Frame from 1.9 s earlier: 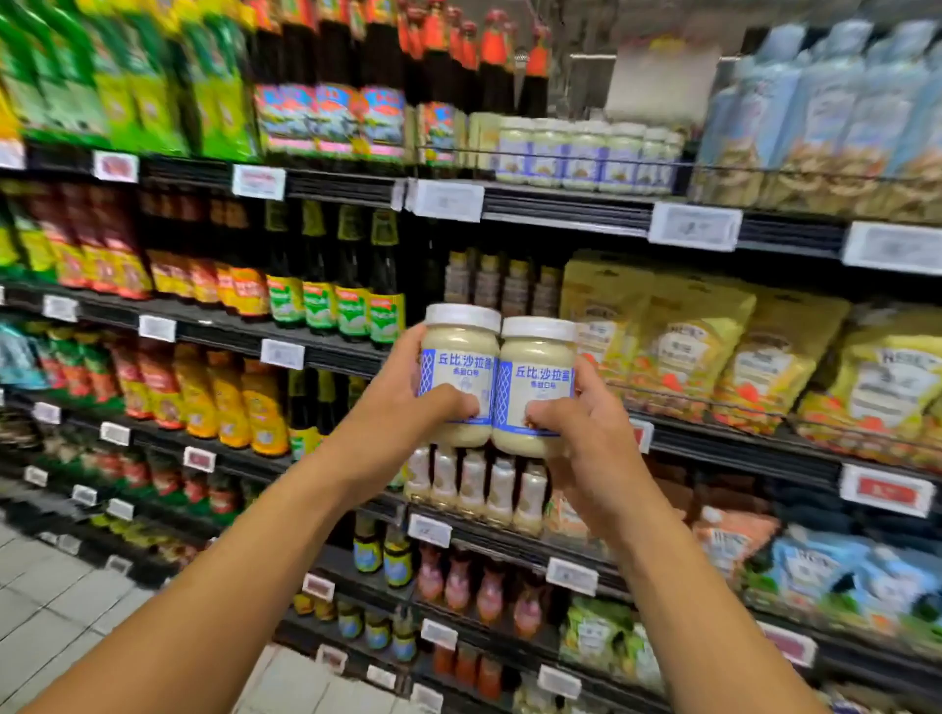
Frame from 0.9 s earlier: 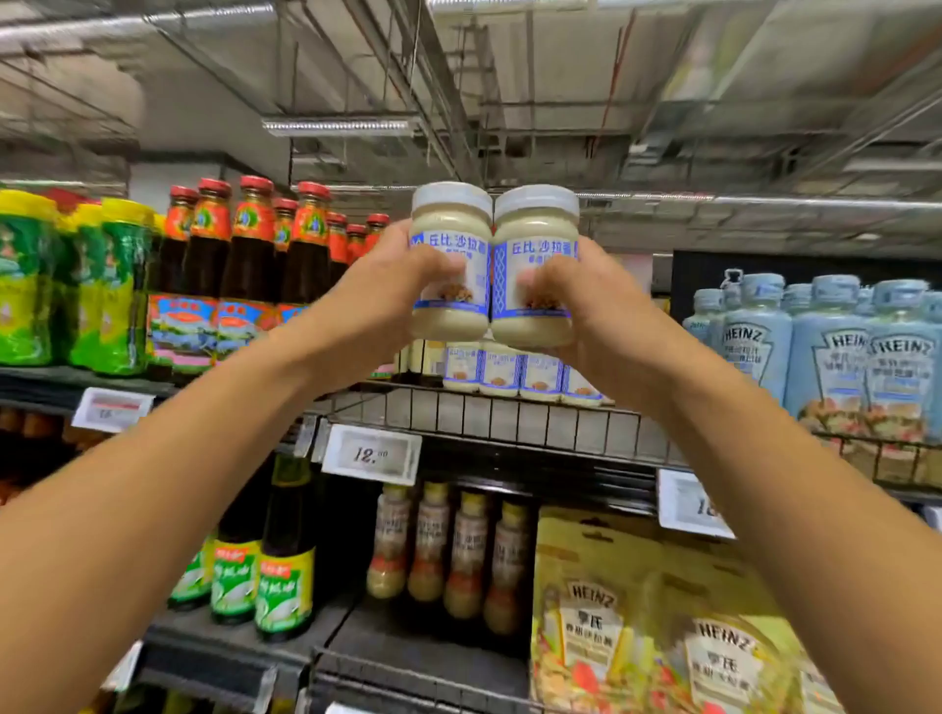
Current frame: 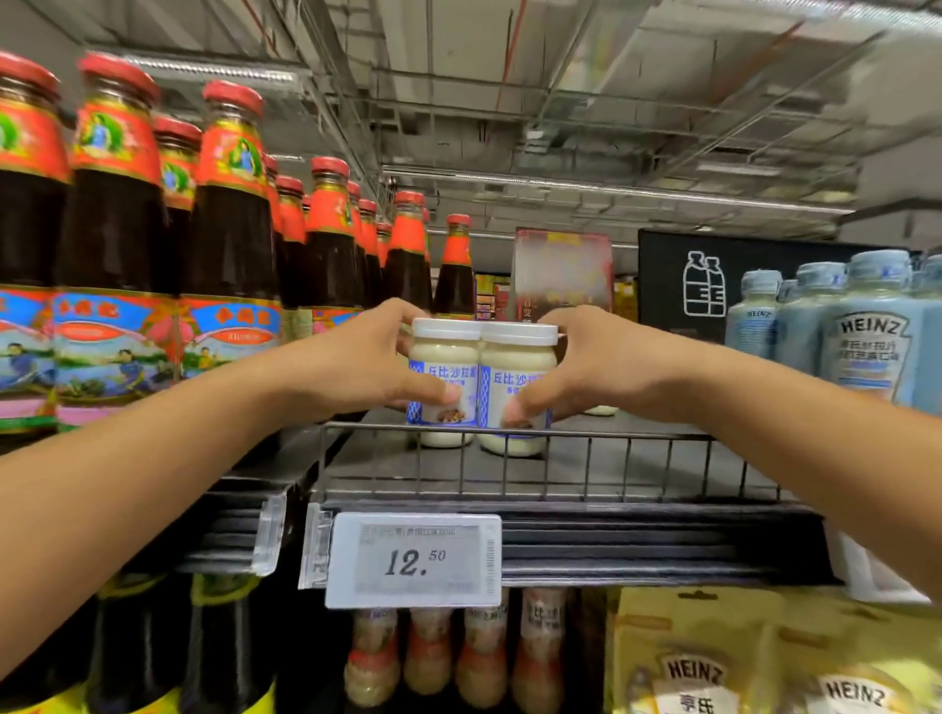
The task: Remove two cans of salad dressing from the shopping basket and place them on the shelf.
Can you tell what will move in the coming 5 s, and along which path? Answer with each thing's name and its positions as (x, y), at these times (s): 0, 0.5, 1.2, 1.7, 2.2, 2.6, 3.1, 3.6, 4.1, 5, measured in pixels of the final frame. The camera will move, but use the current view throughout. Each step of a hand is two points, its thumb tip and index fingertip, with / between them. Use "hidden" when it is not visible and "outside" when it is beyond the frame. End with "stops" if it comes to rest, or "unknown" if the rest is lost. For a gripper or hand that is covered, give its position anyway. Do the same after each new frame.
white-lidded salad dressing jar: (443, 381) (443, 379) (428, 370) (417, 370) (438, 397) (438, 397) (438, 397) hidden hidden hidden
white-lidded salad dressing jar: (517, 387) (512, 385) (480, 372) (469, 371) (480, 382) (480, 382) (480, 382) hidden hidden hidden
left hand: (459, 396)/(443, 335) (463, 412)/(461, 326) (434, 394)/(439, 319) (410, 392)/(422, 318) (491, 344)/(485, 317) (560, 323)/(560, 299) outside unknown
right hand: (509, 423)/(510, 380) (525, 411)/(516, 337) (491, 389)/(488, 328) (470, 386)/(471, 326) (522, 327)/(518, 306) (649, 334)/(637, 316) outside unknown

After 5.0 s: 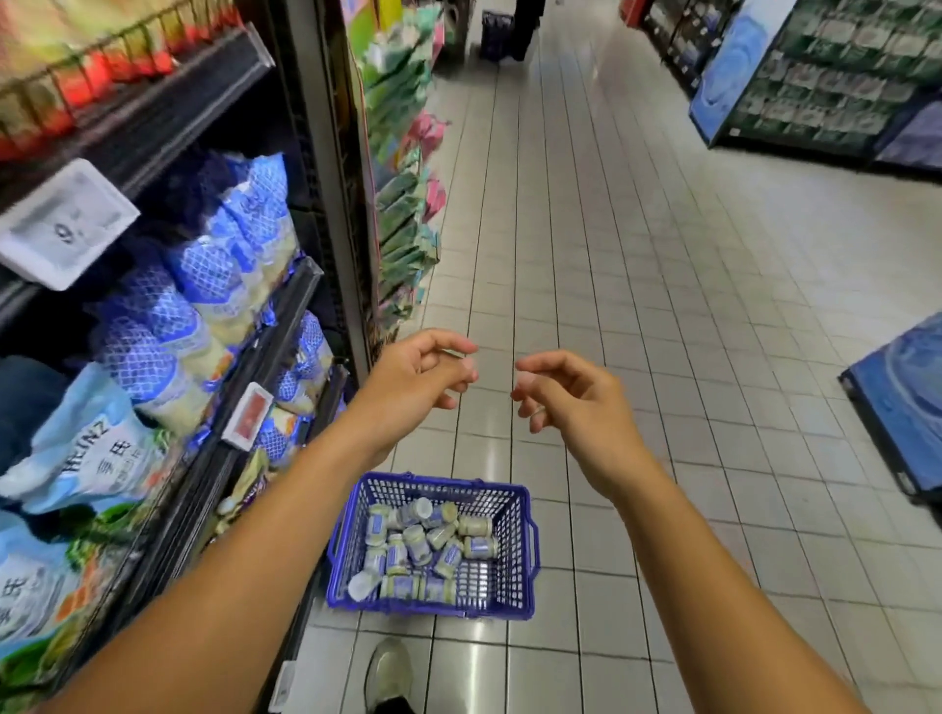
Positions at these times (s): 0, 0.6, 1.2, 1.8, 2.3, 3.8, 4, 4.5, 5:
white-lidded salad dressing jar: (418, 545) (418, 545) (418, 545) (416, 542) (416, 551) (446, 514) (452, 503) (441, 470) (365, 557)
white-lidded salad dressing jar: (449, 558) (449, 558) (449, 558) (443, 559) (445, 553) (476, 519) (482, 509) (482, 466) (428, 519)
left hand: (469, 363)/(476, 348) (447, 421)/(448, 416) (413, 523)/(416, 518) (427, 539)/(402, 532) (428, 561)/(412, 539) (450, 529)/(447, 502) (453, 520)/(452, 493) (457, 493)/(444, 463) (403, 581)/(362, 540)
right hand: (523, 380)/(515, 369) (490, 441)/(483, 438) (474, 524)/(470, 526) (451, 557)/(439, 546) (445, 555)/(439, 551) (468, 513)/(465, 512) (468, 517)/(473, 506) (470, 487)/(474, 456) (427, 559)/(401, 506)

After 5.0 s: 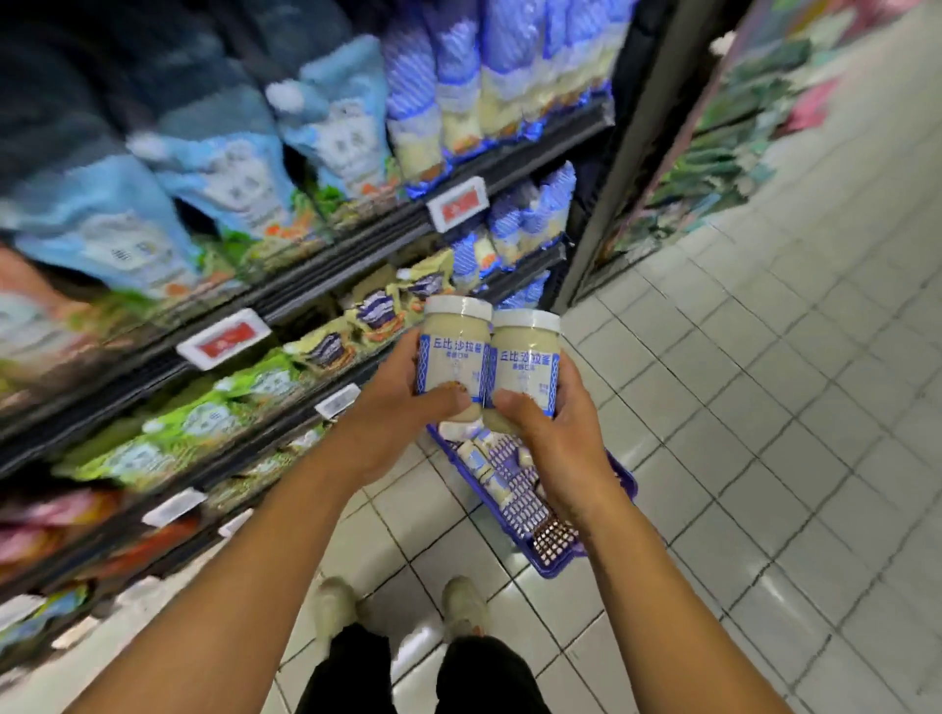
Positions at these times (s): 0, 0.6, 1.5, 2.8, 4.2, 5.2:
white-lidded salad dressing jar: (453, 358) outside hidden hidden hidden hidden
white-lidded salad dressing jar: (523, 371) outside hidden hidden hidden hidden
left hand: (465, 405)/(462, 346) outside unknown
right hand: (494, 395)/(512, 345) outside unknown

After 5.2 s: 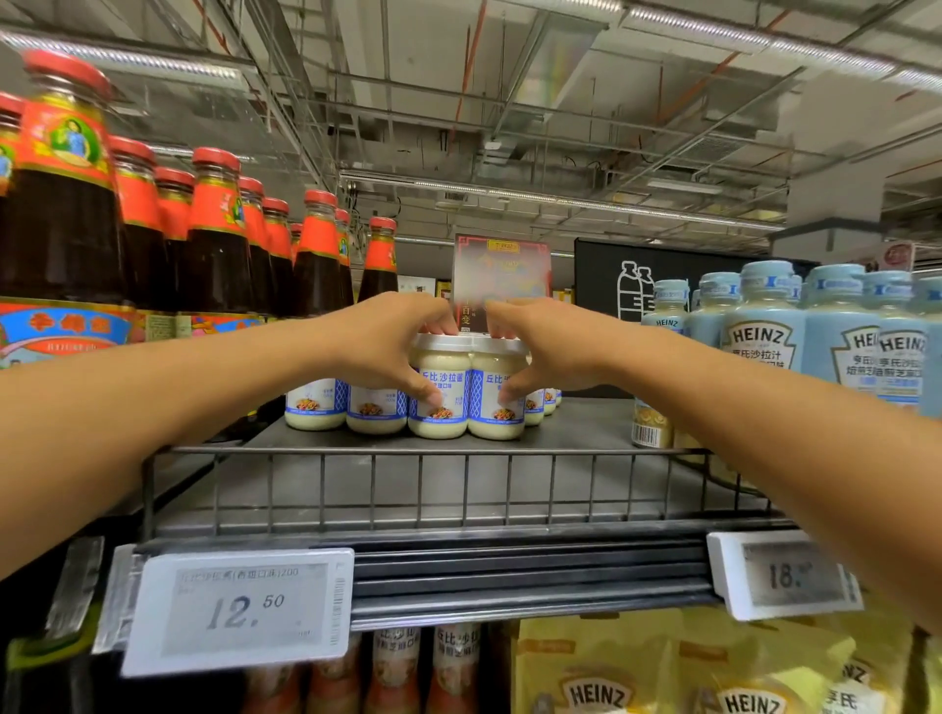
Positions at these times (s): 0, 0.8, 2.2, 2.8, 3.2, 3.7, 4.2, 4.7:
white-lidded salad dressing jar: (440, 386) (448, 403) stops
left hand: (444, 400)/(455, 331) (526, 401)/(540, 340) unknown
right hand: (498, 399)/(490, 339) (565, 378)/(570, 356) unknown

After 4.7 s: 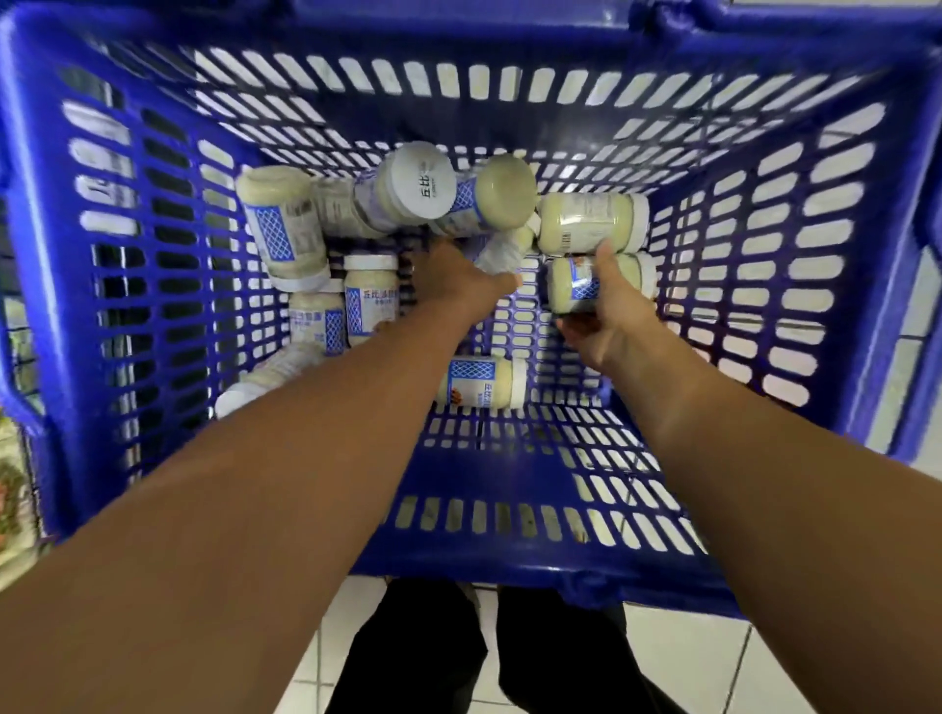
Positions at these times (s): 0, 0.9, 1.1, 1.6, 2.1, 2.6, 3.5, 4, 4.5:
white-lidded salad dressing jar: (497, 253) (652, 253) hidden hidden hidden hidden hidden hidden hidden
white-lidded salad dressing jar: (596, 283) (893, 314) hidden hidden hidden hidden hidden hidden hidden
left hand: (522, 272)/(457, 244) (611, 276)/(626, 272) unknown
right hand: (595, 238)/(571, 269) (917, 315)/(788, 261) unknown

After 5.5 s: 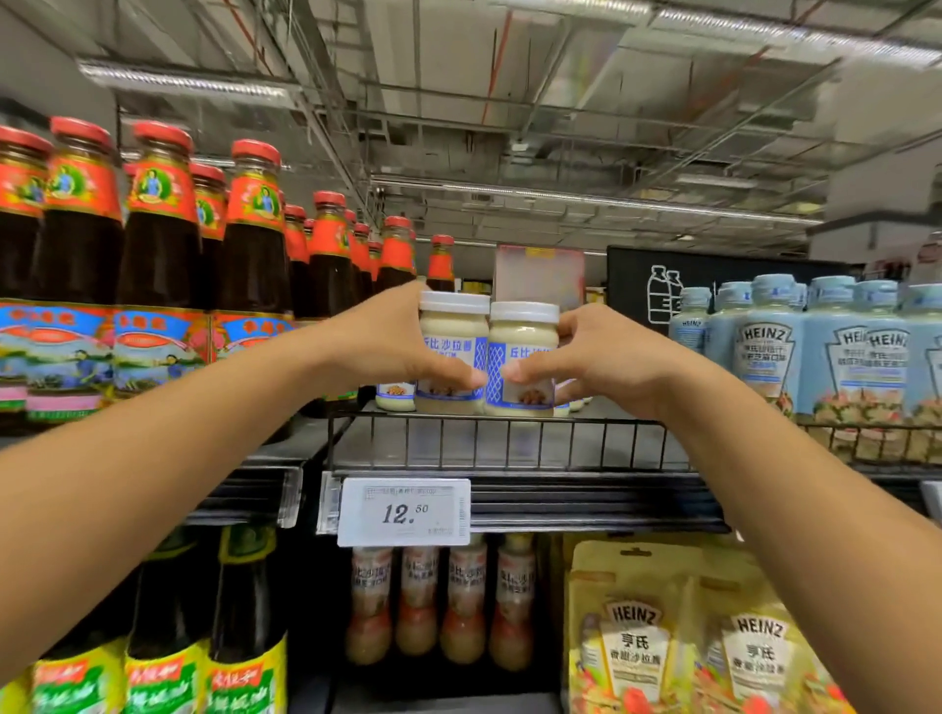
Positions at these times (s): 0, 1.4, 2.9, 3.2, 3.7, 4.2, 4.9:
white-lidded salad dressing jar: (452, 353) (533, 389) (393, 375) (392, 375) (394, 383) (394, 383) hidden
white-lidded salad dressing jar: (521, 359) (588, 391) (445, 377) (445, 378) (450, 383) (450, 383) hidden
left hand: (481, 385)/(475, 354) (540, 398)/(538, 344) (406, 383)/(401, 329) (403, 384)/(399, 332) (447, 339)/(436, 285) (754, 436)/(749, 407) outside
right hand: (501, 375)/(505, 364) (577, 380)/(580, 345) (422, 372)/(448, 335) (422, 373)/(448, 336) (429, 344)/(456, 314) (725, 463)/(710, 452) unknown

